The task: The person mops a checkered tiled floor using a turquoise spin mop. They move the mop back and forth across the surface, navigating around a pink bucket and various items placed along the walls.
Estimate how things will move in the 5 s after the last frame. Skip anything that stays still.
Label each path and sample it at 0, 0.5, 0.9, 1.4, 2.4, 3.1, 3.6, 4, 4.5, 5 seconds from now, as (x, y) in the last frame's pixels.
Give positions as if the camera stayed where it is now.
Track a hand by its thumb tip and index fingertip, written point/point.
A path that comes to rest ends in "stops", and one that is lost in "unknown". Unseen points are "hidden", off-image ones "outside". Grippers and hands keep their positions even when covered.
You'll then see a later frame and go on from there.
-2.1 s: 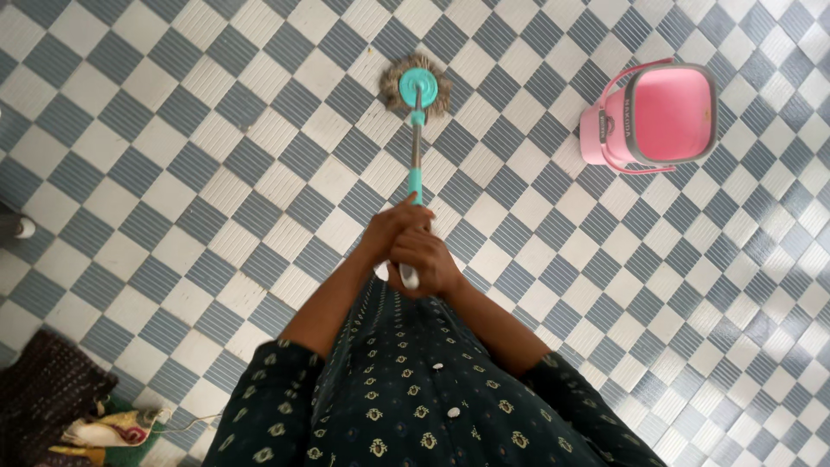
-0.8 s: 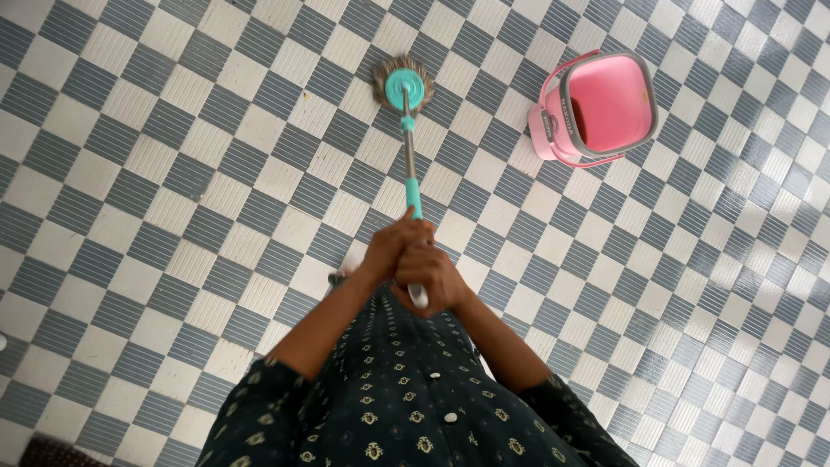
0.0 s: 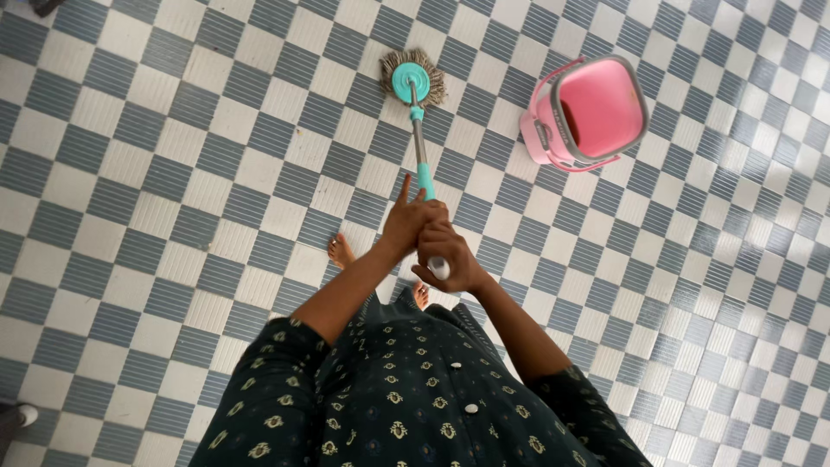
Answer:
turquoise spin mop: (416, 115) (358, 118) (343, 74) (300, 96) outside outside outside outside outside outside
left hand: (440, 217)/(437, 218) (409, 212)/(410, 211) (389, 172)/(389, 178) (383, 192)/(386, 194) (355, 109)/(358, 111) (348, 38)/(351, 40) outside/(340, 1) outside outside outside
right hand: (416, 272)/(430, 268) (386, 266)/(397, 261) (364, 223)/(374, 220) (359, 236)/(368, 236) (320, 122)/(324, 122) (306, 28)/(312, 24) (299, 3)/(302, 2) outside outside outside

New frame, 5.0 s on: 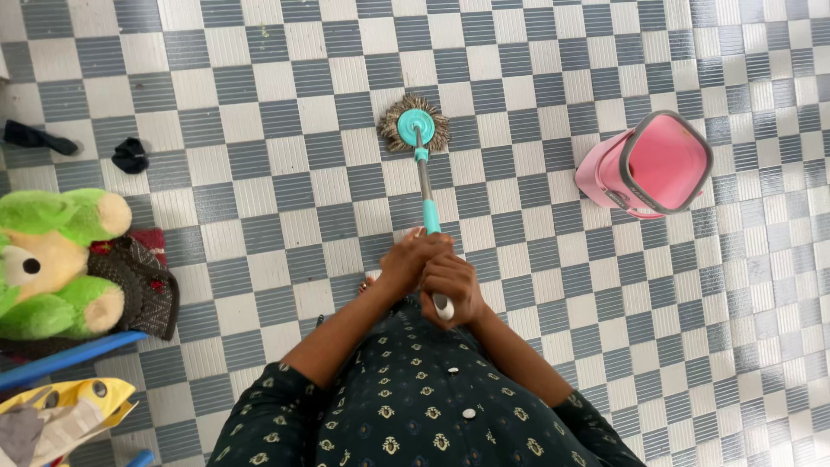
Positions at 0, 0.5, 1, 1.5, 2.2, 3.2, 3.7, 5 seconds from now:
turquoise spin mop: (421, 156) (437, 74) (459, 37) (489, 24) outside outside outside outside
left hand: (445, 252)/(448, 249) (441, 193)/(446, 190) (449, 158)/(452, 162) (465, 133)/(472, 132) (479, 65)/(483, 65) (485, 52)/(489, 53) (502, 74)/(505, 78) (589, 33)/(587, 36)
right hand: (424, 294)/(430, 292) (416, 223)/(427, 223) (428, 177)/(437, 176) (438, 148)/(451, 149) (461, 40)/(468, 43) (455, 21)/(461, 28) (484, 28)/(490, 34) outside

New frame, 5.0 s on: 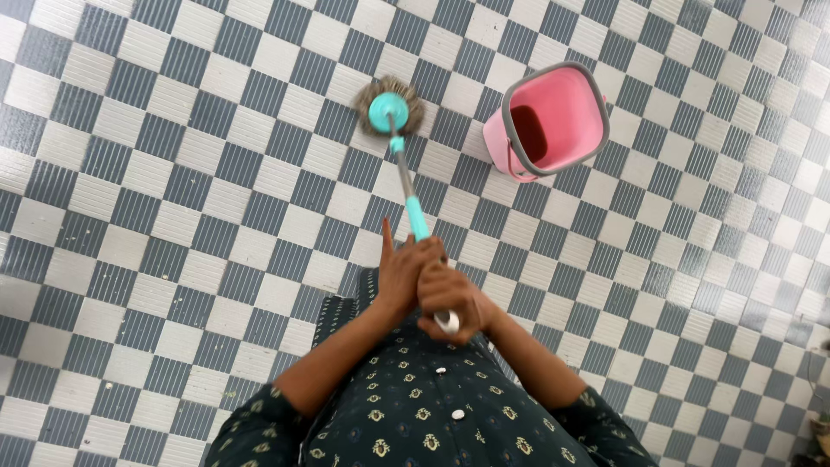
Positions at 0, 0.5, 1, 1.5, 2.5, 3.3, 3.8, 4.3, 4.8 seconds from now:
turquoise spin mop: (397, 145) (368, 93) (342, 157) (300, 87) (235, 126) (189, 141) (185, 194) (153, 142) (136, 154)
left hand: (441, 260)/(441, 257) (415, 189)/(414, 179) (423, 253)/(427, 246) (371, 176)/(371, 174) (337, 202)/(336, 189) (298, 193)/(301, 195) (306, 240)/(309, 233) (284, 193)/(282, 191) (282, 200)/(280, 186)
right hand: (424, 328)/(438, 322) (401, 237)/(409, 234) (414, 318)/(424, 312) (347, 228)/(354, 224) (322, 259)/(327, 256) (289, 253)/(293, 250) (307, 303)/(310, 295) (274, 257)/(278, 250) (264, 250)/(263, 245)

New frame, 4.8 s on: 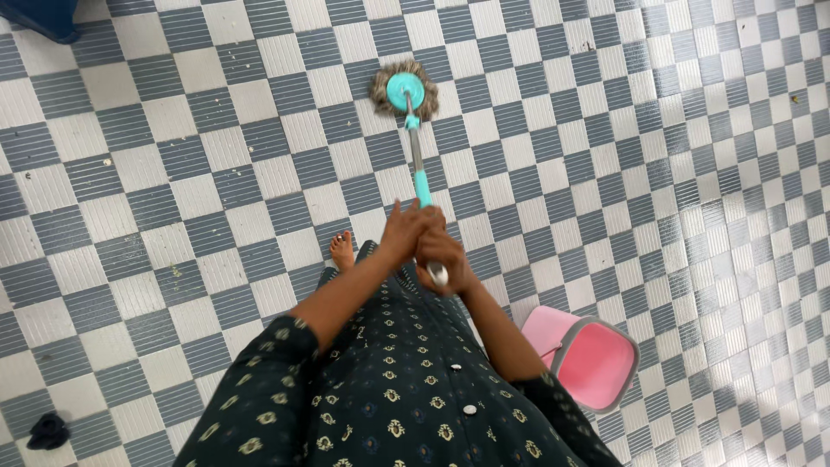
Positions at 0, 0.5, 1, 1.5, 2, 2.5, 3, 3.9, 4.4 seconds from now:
turquoise spin mop: (412, 123) (393, 122) (395, 57) (417, 88) (478, 26) (513, 43) (558, 20) (608, 56) (619, 89)
left hand: (431, 232)/(440, 223) (418, 250)/(424, 240) (401, 176)/(407, 172) (410, 210)/(418, 202) (438, 143)/(447, 140) (456, 145)/(468, 142) (492, 124)/(499, 125) (527, 138)/(533, 141) (536, 151)/(543, 153)
right hand: (421, 270)/(426, 268) (397, 292)/(410, 287) (377, 202)/(380, 200) (378, 224)/(387, 221) (415, 142)/(418, 139) (437, 140)/(449, 140) (475, 114)/(487, 115) (515, 131)/(526, 134) (529, 138)/(538, 141)

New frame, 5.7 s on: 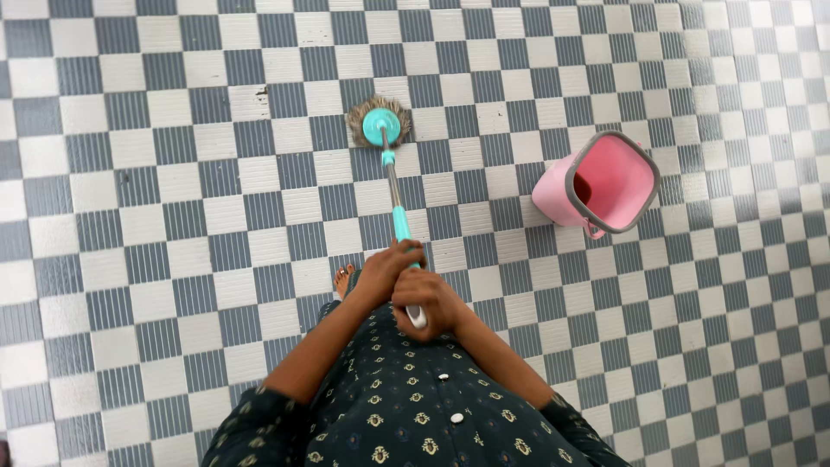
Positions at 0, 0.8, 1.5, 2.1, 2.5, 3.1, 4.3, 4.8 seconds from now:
turquoise spin mop: (388, 158) (417, 133) (446, 132) (448, 169) (479, 127) (511, 120) (554, 78) (508, 79)
left hand: (414, 270)/(419, 265) (413, 244)/(418, 240) (424, 235)/(430, 233) (430, 276)/(441, 270) (449, 229)/(457, 225) (495, 216)/(501, 212) (521, 185)/(526, 182) (510, 199)/(513, 190)
right hand: (400, 316)/(406, 312) (386, 273)/(391, 271) (397, 254)/(403, 255) (401, 296)/(410, 295) (425, 237)/(431, 239) (486, 219)/(490, 220) (517, 190)/(523, 187) (521, 210)/(527, 206)

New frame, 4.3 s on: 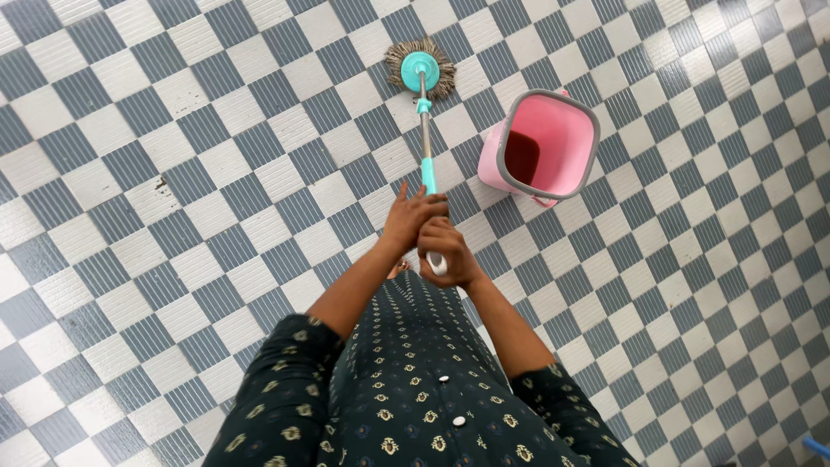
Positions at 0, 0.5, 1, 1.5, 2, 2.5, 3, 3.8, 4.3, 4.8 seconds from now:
turquoise spin mop: (424, 106) (371, 132) (329, 120) (241, 113) (211, 128) (157, 49) (203, 46) (237, 1) outside outside
left hand: (439, 220)/(444, 214) (431, 244)/(431, 233) (404, 209)/(404, 202) (345, 194)/(346, 189) (341, 202)/(340, 191) (272, 137)/(272, 132) (312, 146)/(312, 137) (330, 111)/(331, 103) (331, 86)/(333, 73) (358, 102)/(359, 89)
right hand: (422, 260)/(426, 257) (428, 289)/(433, 284) (405, 270)/(408, 261) (349, 242)/(349, 234) (325, 252)/(325, 241) (255, 173)/(249, 168) (289, 177)/(282, 169) (308, 136)/(310, 128) (312, 101)/(312, 94) (334, 112)/(332, 107)

